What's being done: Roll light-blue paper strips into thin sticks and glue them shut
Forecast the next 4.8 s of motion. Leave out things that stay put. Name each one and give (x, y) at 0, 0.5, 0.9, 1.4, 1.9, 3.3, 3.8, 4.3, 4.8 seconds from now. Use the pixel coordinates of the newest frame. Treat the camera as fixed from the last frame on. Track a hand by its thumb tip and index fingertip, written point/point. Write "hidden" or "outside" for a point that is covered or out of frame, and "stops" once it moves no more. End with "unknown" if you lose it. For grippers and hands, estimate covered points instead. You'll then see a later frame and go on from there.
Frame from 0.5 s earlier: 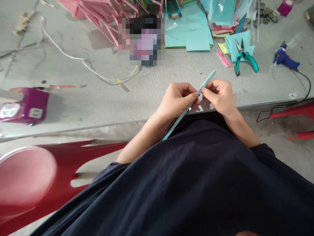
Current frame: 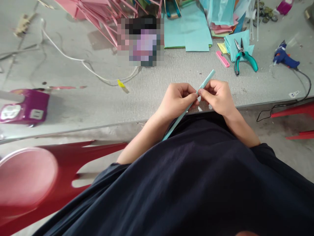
light-blue rolled paper stick: (188, 108) (187, 106) (187, 108) (188, 107) (207, 88) (193, 34) (176, 45) (179, 53) (180, 52)
blue hot glue gun: (285, 57) (285, 57) (285, 57) (285, 57) (285, 57) (280, 50) (211, 13) (215, 35) (209, 44)
left hand: (200, 97)/(194, 99) (198, 97)/(194, 99) (197, 97)/(194, 100) (197, 96)/(197, 97) (184, 111)/(187, 100) (188, 81)/(194, 68) (178, 57)/(179, 59) (180, 58)/(178, 64) (179, 63)/(178, 63)
right hand: (190, 88)/(202, 95) (202, 72)/(205, 88) (203, 73)/(206, 88) (200, 78)/(204, 80) (224, 61)/(221, 76) (278, 62)/(269, 60) (211, 12)/(204, 44) (210, 30)/(205, 60) (195, 43)/(204, 66)

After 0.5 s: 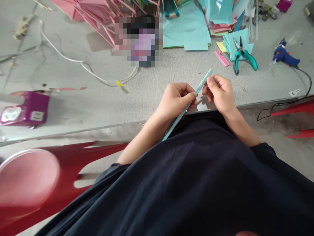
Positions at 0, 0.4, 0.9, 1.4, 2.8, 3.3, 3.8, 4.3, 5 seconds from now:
light-blue rolled paper stick: (187, 106) (186, 107) (187, 106) (206, 88) (191, 33) (175, 44) (178, 53) (179, 51) (179, 56)
blue hot glue gun: (285, 56) (285, 56) (285, 56) (285, 56) (280, 48) (209, 12) (214, 34) (208, 43) (205, 46)
left hand: (197, 96)/(194, 99) (197, 97)/(194, 99) (196, 95)/(196, 96) (184, 111)/(187, 99) (187, 81)/(193, 67) (177, 57)/(178, 59) (179, 58)/(178, 63) (178, 63)/(177, 62) (180, 66)/(180, 57)
right hand: (201, 71)/(205, 88) (202, 72)/(206, 87) (199, 78)/(203, 79) (223, 60)/(221, 75) (278, 60)/(269, 58) (210, 10)/(202, 43) (209, 29)/(204, 59) (194, 42)/(203, 65) (194, 48)/(202, 70)

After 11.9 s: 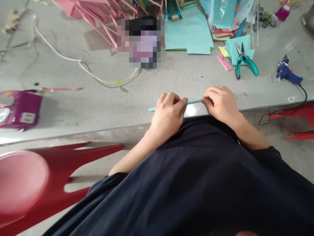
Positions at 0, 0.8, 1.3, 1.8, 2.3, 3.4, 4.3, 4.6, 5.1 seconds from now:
light-blue rolled paper stick: (191, 102) (192, 103) (193, 110) (201, 93) (204, 58) (202, 65) (199, 58) stops
left hand: (180, 104)/(190, 102) (186, 106)/(197, 107) (197, 113)/(196, 113) (187, 100)/(186, 104) (166, 20)/(154, 30) (193, 68)/(191, 70) (197, 75)/(192, 77) (193, 71)/(193, 76) (193, 72)/(192, 76)
right hand: (202, 98)/(203, 103) (203, 104)/(194, 105) (200, 113)/(196, 111) (230, 103)/(224, 106) (184, 43)/(201, 55) (193, 44)/(206, 59) (180, 64)/(197, 69) (183, 66)/(196, 69) (183, 64)/(195, 67)

